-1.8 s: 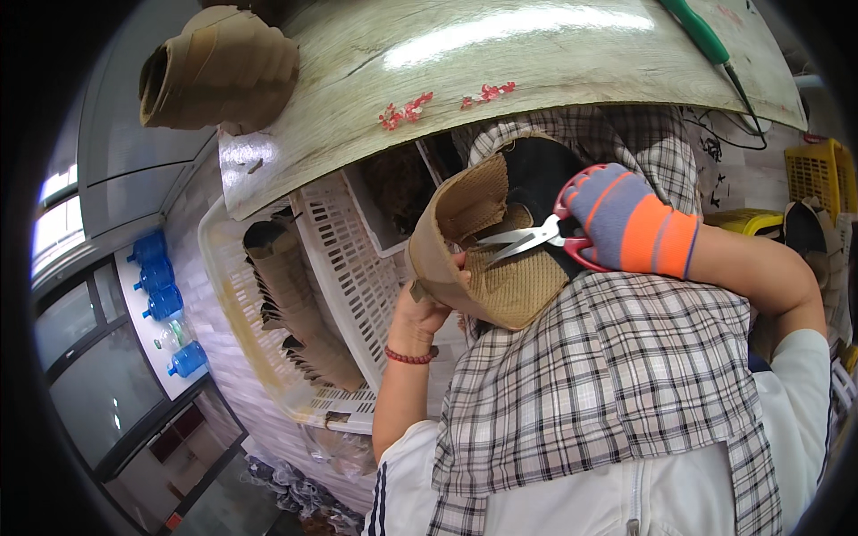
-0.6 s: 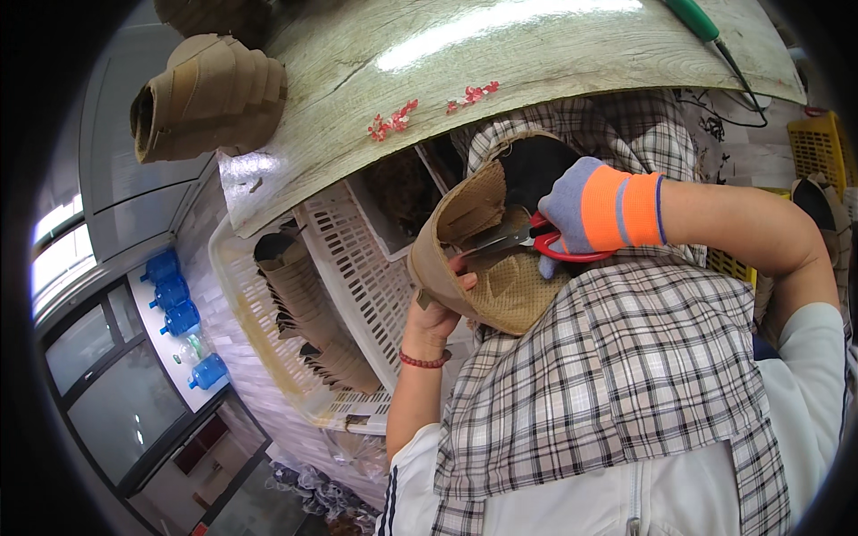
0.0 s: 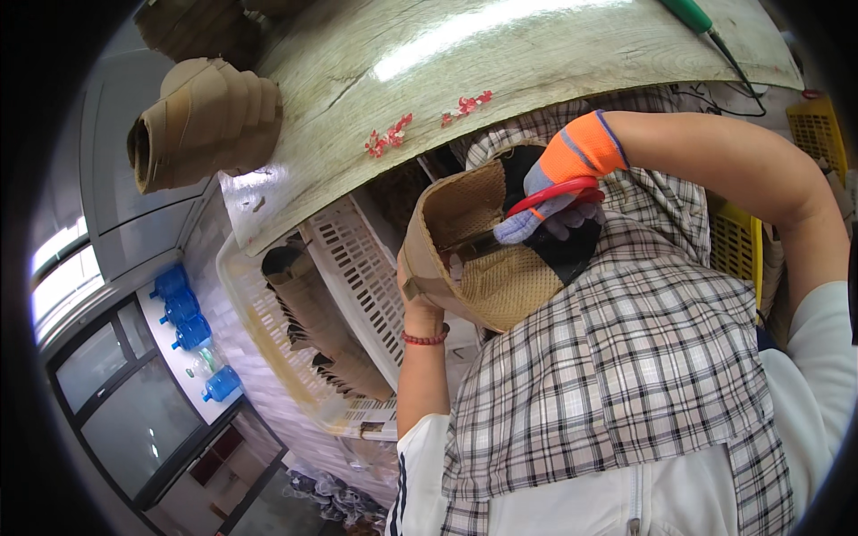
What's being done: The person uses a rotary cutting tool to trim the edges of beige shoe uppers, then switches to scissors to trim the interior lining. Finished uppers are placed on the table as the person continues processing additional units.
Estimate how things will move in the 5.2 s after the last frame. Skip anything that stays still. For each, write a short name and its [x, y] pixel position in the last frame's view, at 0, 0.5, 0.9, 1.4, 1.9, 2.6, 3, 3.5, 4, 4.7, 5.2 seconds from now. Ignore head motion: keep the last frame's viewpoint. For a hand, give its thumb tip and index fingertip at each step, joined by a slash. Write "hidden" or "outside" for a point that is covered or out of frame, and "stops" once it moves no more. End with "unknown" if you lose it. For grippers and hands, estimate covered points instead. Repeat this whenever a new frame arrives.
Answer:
red-handled scissors: [507, 224] [500, 222] [557, 223] [548, 198] [552, 198] [552, 198] [547, 199] [546, 207] [606, 181] [618, 171] [636, 121]
beige shoe upper: [493, 239] [493, 241] [497, 230] [500, 230] [499, 234] [500, 237] [499, 237] [500, 237] outside [477, 21] [477, 21]
beige shoe upper: [181, 127] [181, 127] [181, 127] [181, 127] [181, 127] [181, 127] [181, 127] [181, 127] [181, 127] [176, 122] [390, 228]
left hand: [412, 239]/[423, 219] [414, 231]/[419, 213] [440, 220]/[435, 200] [440, 227]/[438, 200] [444, 220]/[439, 194] [443, 222]/[440, 195] [439, 223]/[436, 196] [442, 235]/[437, 208] [470, 25]/outside [110, 148]/[114, 138] [358, 288]/[344, 280]
right hand: [506, 232]/[571, 239] [494, 248]/[566, 237] [559, 212]/[605, 252] [550, 184]/[595, 220] [565, 190]/[595, 229] [560, 187]/[596, 229] [551, 186]/[594, 229] [558, 222]/[591, 226] [635, 210]/[611, 200] [637, 200]/[618, 189] [631, 158]/[635, 111]

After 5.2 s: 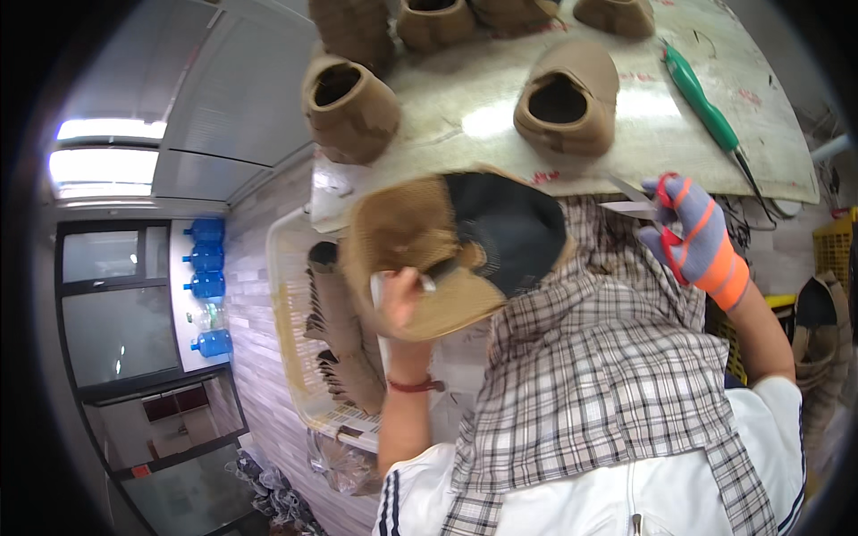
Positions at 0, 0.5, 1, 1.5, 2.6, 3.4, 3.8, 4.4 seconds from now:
red-handled scissors: [654, 210] [576, 258] [559, 250] [561, 242] [585, 304] [556, 295] [548, 296] [577, 295]
beige shoe upper: [453, 251] [533, 281] [532, 280] [532, 283] [532, 299] stops
left hand: [414, 285]/[406, 274] [502, 289]/[499, 276] [484, 276]/[500, 262] [478, 274]/[499, 261] [500, 326]/[497, 299] [499, 327]/[499, 315] [498, 329]/[498, 316] [502, 330]/[504, 311]
right hand: [646, 237]/[655, 203] [597, 264]/[594, 241] [583, 256]/[578, 230] [580, 253]/[576, 232] [605, 317]/[604, 289] [581, 299]/[573, 282] [576, 296]/[578, 281] [592, 322]/[602, 282]

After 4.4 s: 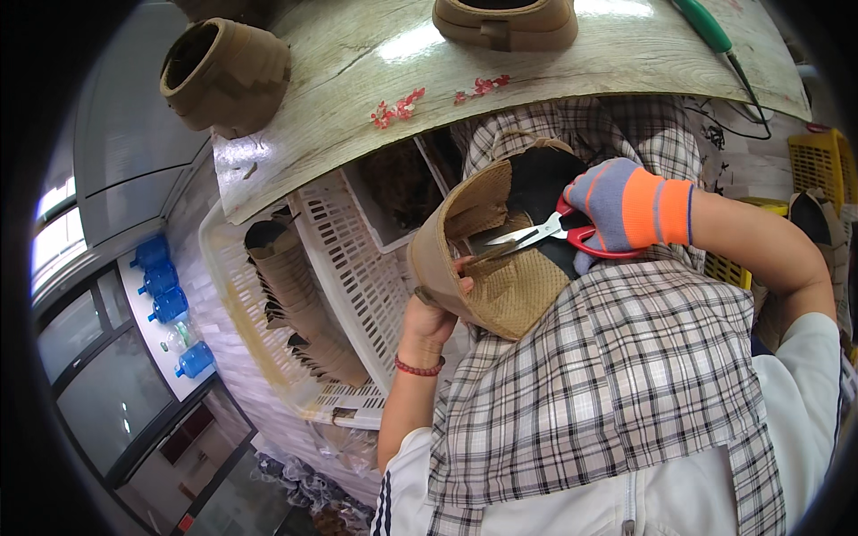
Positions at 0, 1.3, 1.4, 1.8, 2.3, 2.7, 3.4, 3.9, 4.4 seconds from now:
red-handled scissors: [552, 226] [518, 243] [518, 241] [553, 224] [548, 195] [550, 192] [554, 194] [543, 197] [526, 208]
left hand: [468, 284]/[466, 259] [465, 284]/[461, 262] [467, 284]/[465, 262] [440, 258]/[439, 238] [436, 219]/[434, 193] [438, 225]/[435, 199] [442, 223]/[435, 194] [442, 227]/[434, 201] [420, 229]/[417, 205]
right hand: [579, 259]/[580, 206] [540, 290]/[574, 228] [538, 287]/[574, 229] [566, 229]/[610, 248] [554, 173]/[596, 230] [558, 193]/[596, 220] [565, 194]/[593, 226] [550, 209]/[590, 219] [527, 219]/[579, 234]

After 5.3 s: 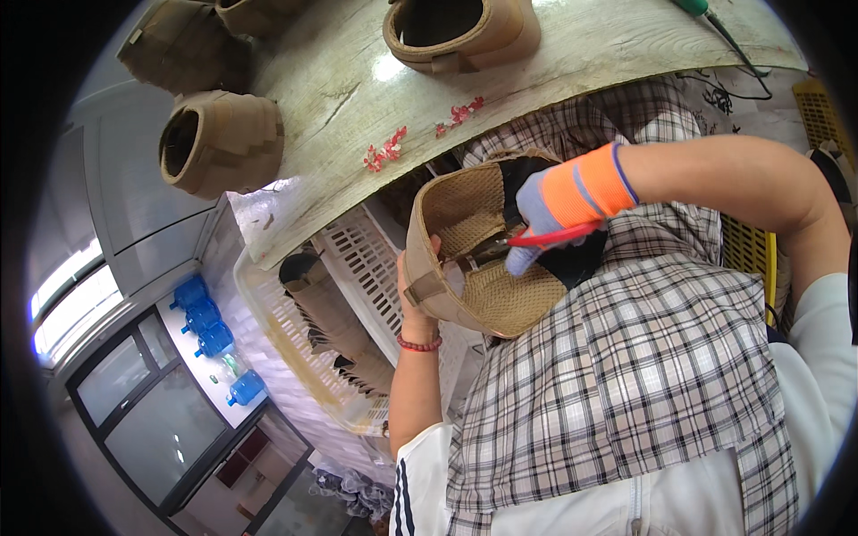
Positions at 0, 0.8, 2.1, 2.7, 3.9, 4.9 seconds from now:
red-handled scissors: [509, 243] [601, 181] [637, 135] [548, 181] [528, 166] [575, 177]
beige shoe upper: [496, 247] [351, 37] outside stops
beige shoe upper: [216, 142] [216, 142] [268, 273] [512, 219] stops
left hand: [424, 247]/[427, 234] [273, 89]/[283, 45] [225, 313]/[211, 291] [464, 231]/[450, 209] [450, 235]/[449, 212] [432, 229]/[447, 202]
right hand: [516, 275]/[569, 245] [618, 210]/[617, 219] [637, 192]/[637, 144] [576, 178]/[560, 147] [563, 162]/[545, 146] [604, 170]/[595, 155]

